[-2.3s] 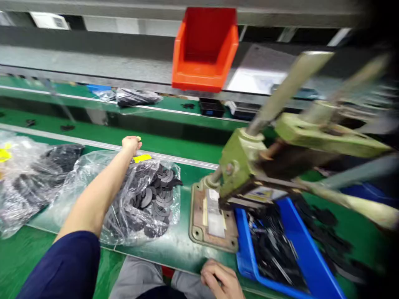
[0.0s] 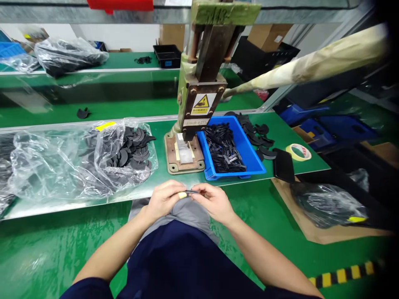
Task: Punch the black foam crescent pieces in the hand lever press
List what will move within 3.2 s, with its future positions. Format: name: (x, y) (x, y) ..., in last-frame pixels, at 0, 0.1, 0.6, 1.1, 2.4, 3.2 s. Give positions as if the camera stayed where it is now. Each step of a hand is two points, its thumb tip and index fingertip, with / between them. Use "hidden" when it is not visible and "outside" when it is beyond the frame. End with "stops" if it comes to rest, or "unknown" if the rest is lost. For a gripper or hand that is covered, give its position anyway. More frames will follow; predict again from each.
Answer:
thin black plastic strip: (191, 192) (192, 192) (192, 192) (175, 148) hidden hidden
black foam crescent piece: hidden hidden hidden hidden (140, 147) (159, 160)
left hand: (184, 195)/(188, 191) (184, 195)/(188, 192) (183, 195)/(188, 193) (172, 150)/(176, 150) (140, 152)/(144, 149) (153, 164)/(157, 162)
right hand: (191, 196)/(191, 191) (192, 196)/(190, 192) (190, 194)/(188, 192) (197, 194)/(193, 195) (194, 194)/(192, 197) (185, 191)/(183, 190)

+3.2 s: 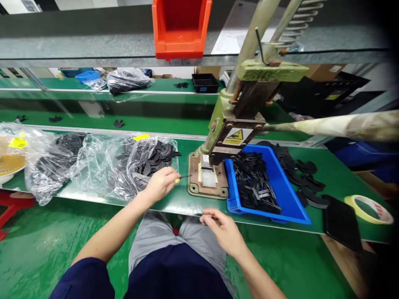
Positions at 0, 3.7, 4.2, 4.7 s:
tape-wrapped press lever: (340, 126) hidden hidden (275, 171)
black foam crescent piece: (183, 177) (201, 173) (198, 171) hidden
left hand: (177, 179)/(180, 178) (201, 171)/(198, 166) (202, 168)/(199, 162) unknown

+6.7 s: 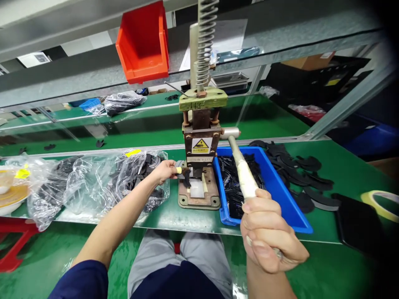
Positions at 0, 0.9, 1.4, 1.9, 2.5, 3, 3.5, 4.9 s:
tape-wrapped press lever: hidden (246, 179) (246, 179) (248, 176) (302, 120) stops
black foam crescent piece: (185, 176) (190, 175) (189, 175) (188, 175) (171, 190) (171, 237) (163, 252) hidden
left hand: (182, 172)/(177, 169) (190, 180)/(188, 174) unknown

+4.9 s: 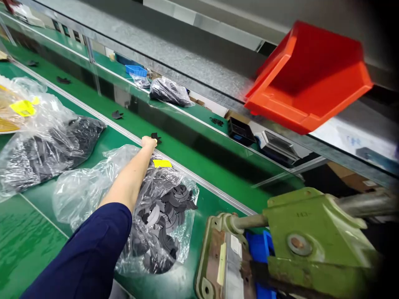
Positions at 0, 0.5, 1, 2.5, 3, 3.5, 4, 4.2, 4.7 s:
thin black plastic strip: hidden hidden hidden outside outside outside outside outside (239, 269)

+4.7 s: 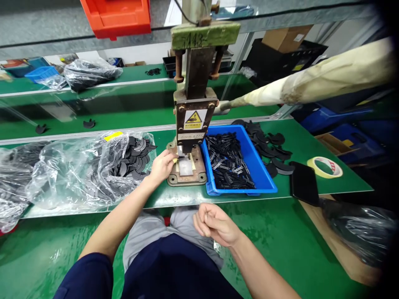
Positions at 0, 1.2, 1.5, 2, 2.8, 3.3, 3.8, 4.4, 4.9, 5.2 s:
tape-wrapped press lever: (312, 85) (237, 141) (228, 150) (231, 149) (231, 151) (231, 151) (233, 151) (237, 149) (240, 146) (245, 147)
black foam crescent piece: hidden hidden hidden hidden (149, 146) (158, 156) (160, 154) (176, 156) (176, 159) (176, 160)
left hand: (173, 159)/(178, 158) (174, 161)/(184, 159) (173, 163)/(182, 160) (140, 157)/(141, 152) (153, 151)/(149, 147) (152, 158)/(155, 156) (155, 159)/(156, 155) (182, 158)/(175, 156) (182, 158)/(176, 159) (178, 160)/(175, 158)
right hand: (205, 217)/(203, 221) (257, 197)/(258, 202) (239, 198)/(238, 206) (240, 197)/(242, 206) (239, 195)/(241, 204) (239, 198)/(241, 204) (239, 195)/(240, 204) (244, 195)/(241, 203) (243, 197)/(240, 205) unknown

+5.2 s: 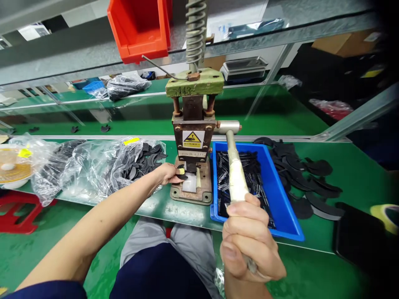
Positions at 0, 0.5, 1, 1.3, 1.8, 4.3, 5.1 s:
tape-wrapped press lever: (237, 179) (239, 180) (236, 179) (234, 179) (235, 180) (232, 179) (329, 114)
black foam crescent piece: (182, 173) (180, 172) (180, 172) (181, 173) (182, 170) (181, 166) (164, 186)
black foam crescent piece: hidden hidden hidden hidden (157, 156) (180, 169) (163, 184)
left hand: (183, 173)/(181, 171) (187, 172)/(178, 170) (182, 169)/(177, 170) (180, 169)/(178, 169) (157, 161)/(158, 160) (181, 172)/(178, 169) (160, 192)/(162, 186)

